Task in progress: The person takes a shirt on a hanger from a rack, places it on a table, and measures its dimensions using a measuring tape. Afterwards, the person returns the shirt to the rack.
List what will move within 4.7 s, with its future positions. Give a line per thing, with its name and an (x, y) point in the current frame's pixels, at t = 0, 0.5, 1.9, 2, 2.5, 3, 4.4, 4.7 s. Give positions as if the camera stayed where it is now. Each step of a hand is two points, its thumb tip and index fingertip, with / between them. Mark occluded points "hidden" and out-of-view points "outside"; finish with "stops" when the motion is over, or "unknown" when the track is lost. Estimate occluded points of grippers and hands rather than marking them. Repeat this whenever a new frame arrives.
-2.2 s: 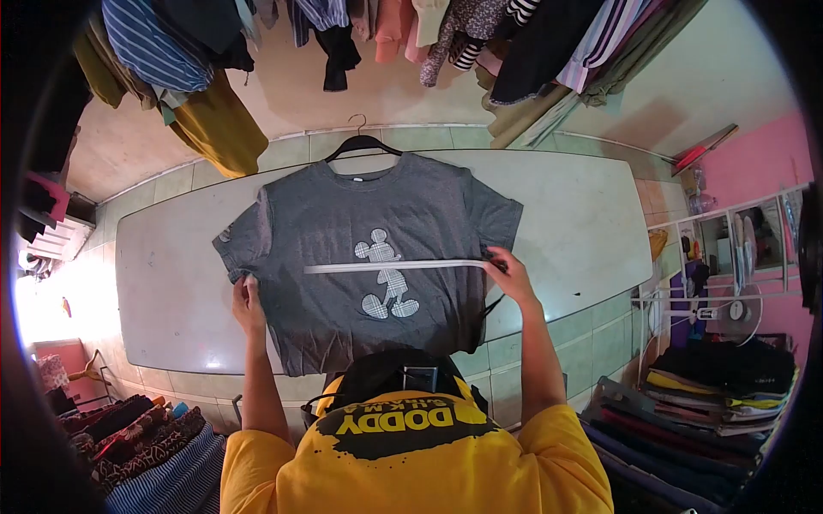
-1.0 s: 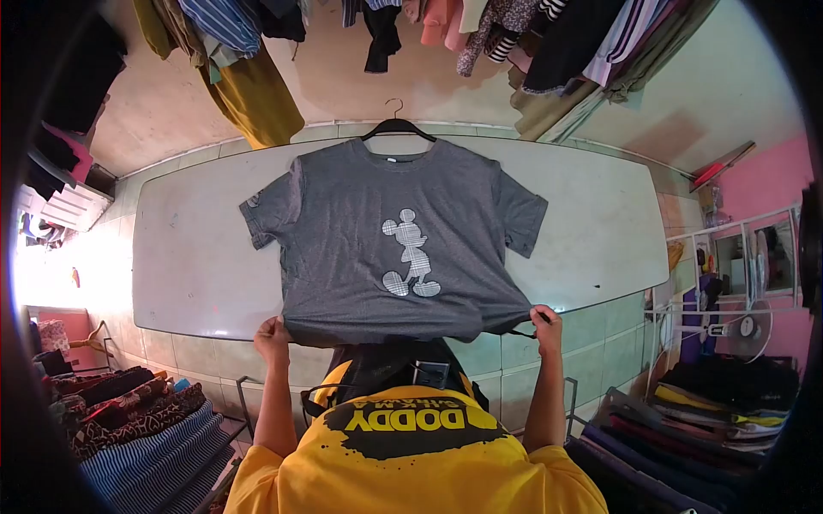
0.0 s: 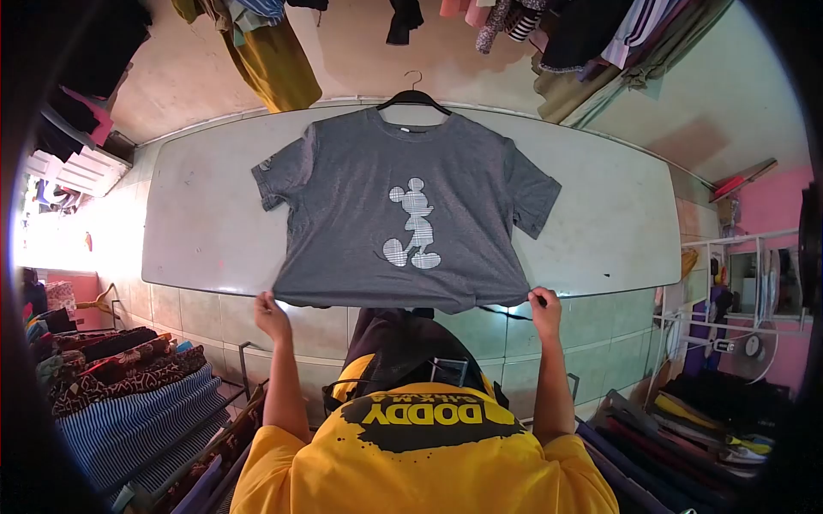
retractable measuring tape with black strap: (539, 301) (532, 304) hidden hidden (396, 238) (365, 222) (409, 200) (409, 201)
left hand: (265, 291)/(268, 293) (282, 295)/(280, 294) (317, 244)/(294, 217) (319, 240)/(299, 210) (394, 248)/(397, 246) (321, 218)/(321, 218) (283, 203)/(280, 206) (283, 203)/(279, 205)
right hand: (529, 294)/(532, 292) (523, 304)/(525, 301) (504, 246)/(505, 207) (509, 233)/(509, 197) (394, 241)/(406, 219) (398, 227)/(409, 214) (525, 204)/(526, 203) (524, 203)/(525, 203)

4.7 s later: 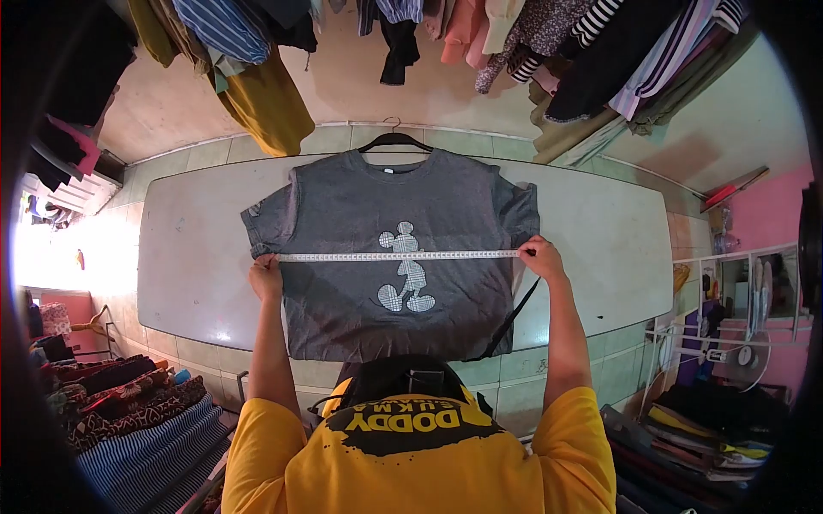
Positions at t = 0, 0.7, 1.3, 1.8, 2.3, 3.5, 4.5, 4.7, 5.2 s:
gray Mickey Mouse T-shirt on a black hanger: (399, 251) (399, 251) (409, 257) (419, 273) (371, 249) (383, 252) stops
retractable measuring tape with black strap: (404, 256) (410, 276) (487, 370) (559, 341) (543, 310) (533, 358) (537, 280) (534, 279) (522, 255)
left hand: (276, 256)/(271, 257) (369, 279)/(365, 276) (343, 168)/(331, 154) (275, 271)/(273, 276) (237, 299)/(231, 297) (240, 313)/(236, 298) (241, 310)/(238, 309) (244, 309)/(231, 294) (261, 312)/(244, 290)
right hand: (519, 253)/(520, 252) (442, 283)/(459, 242) (485, 358)/(490, 350) (564, 256)/(574, 259) (494, 259)/(501, 237) (529, 351)/(534, 350) (529, 275)/(534, 275) (527, 276)/(532, 276) (510, 254)/(516, 255)

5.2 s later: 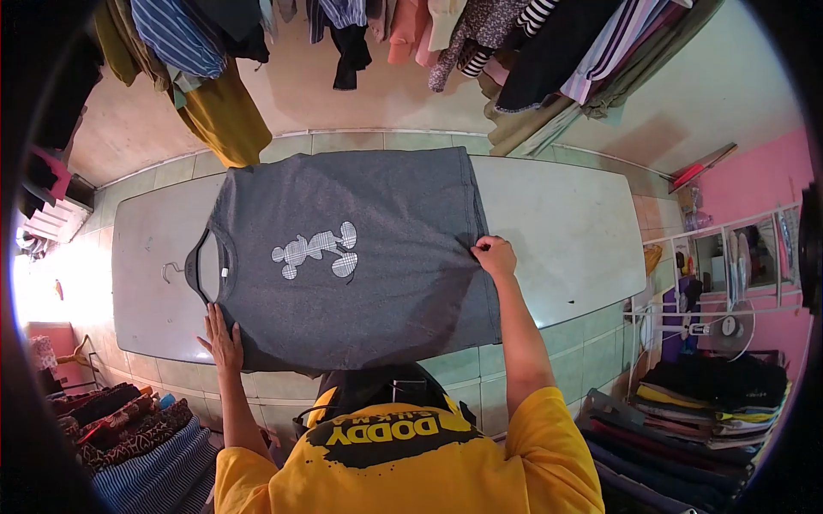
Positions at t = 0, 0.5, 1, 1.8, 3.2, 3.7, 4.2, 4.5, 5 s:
retractable measuring tape with black strap: (485, 248) (509, 241) (484, 288) (430, 378) (310, 329) (329, 325) (341, 328) (347, 326) (389, 320)
left hand: (233, 326)/(215, 305) (233, 326)/(214, 306) (246, 331)/(223, 314) (343, 364)/(341, 355) (216, 327)/(219, 329) (217, 325)/(219, 327) (340, 346)/(334, 328) stops
right hand: (473, 248)/(478, 249) (499, 238)/(501, 229) (487, 312)/(491, 281) (426, 360)/(422, 366) (421, 316)/(429, 312) (436, 310)/(443, 307) (435, 310)/(442, 308) (443, 307)/(451, 304) (507, 298)/(512, 295)

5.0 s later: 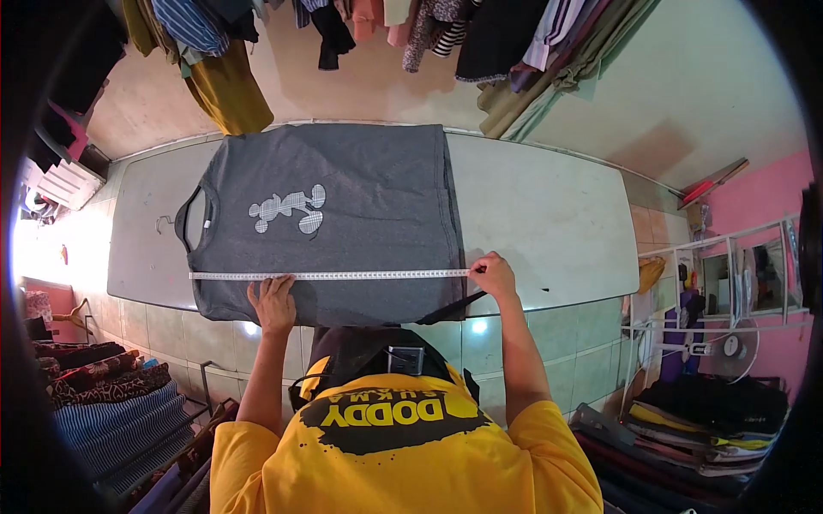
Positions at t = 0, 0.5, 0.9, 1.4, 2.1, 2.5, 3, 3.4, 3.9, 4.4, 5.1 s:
gray Mickey Mouse T-shirt on a black hanger: (324, 221) (324, 221) (324, 221) (324, 221) (324, 221) (324, 221) (324, 218) (313, 223) (256, 264) (159, 294) (99, 264)
retractable measuring tape with black strap: (337, 275) (344, 275) (343, 275) (346, 276) (571, 202) (567, 212) (513, 235) (517, 244) stops
left hand: (286, 296)/(291, 279) (286, 294)/(290, 278) (287, 295)/(290, 277) (286, 295)/(284, 274) (283, 295)/(273, 273) (283, 297)/(276, 276) (203, 269)/(196, 267) (191, 259)/(195, 259) (120, 247)/(120, 251) (92, 274)/(88, 260) (67, 242)/(66, 228)
right hand: (469, 273)/(476, 271) (472, 273)/(474, 272) (472, 274)/(474, 272) (465, 284)/(477, 267) (560, 198)/(576, 185) (556, 211)/(571, 202) (492, 256)/(517, 241) (370, 276)/(389, 267) (279, 354)/(284, 356) (118, 310)/(112, 297) (52, 272)/(54, 261)

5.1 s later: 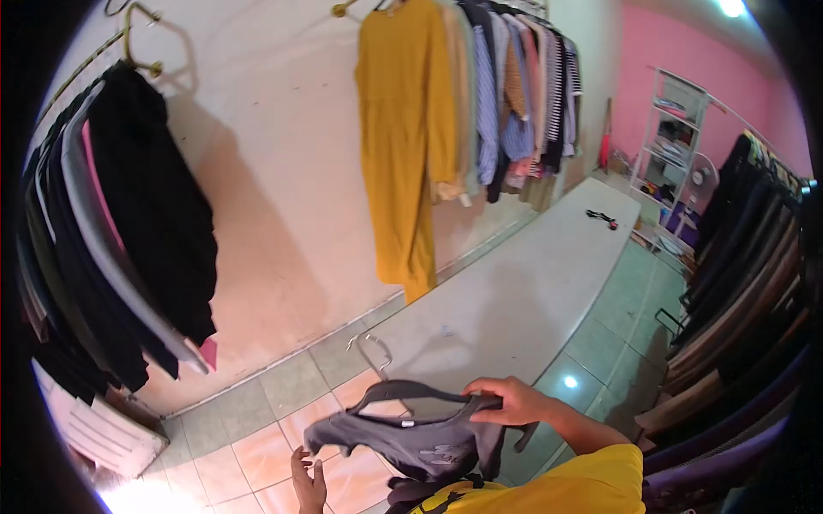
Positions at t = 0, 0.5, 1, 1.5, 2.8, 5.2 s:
gray Mickey Mouse T-shirt on a black hanger: (418, 439) (294, 396) (176, 409) (113, 431) (87, 420) (127, 199)
left hand: (320, 460)/(300, 445) (244, 456)/(243, 454) (158, 454)/(159, 452) (59, 368)/(56, 364) (46, 285)/(43, 274) (49, 288)/(44, 276)
right hand: (475, 414)/(468, 396) (277, 365)/(253, 346) (118, 396)/(102, 376) unknown

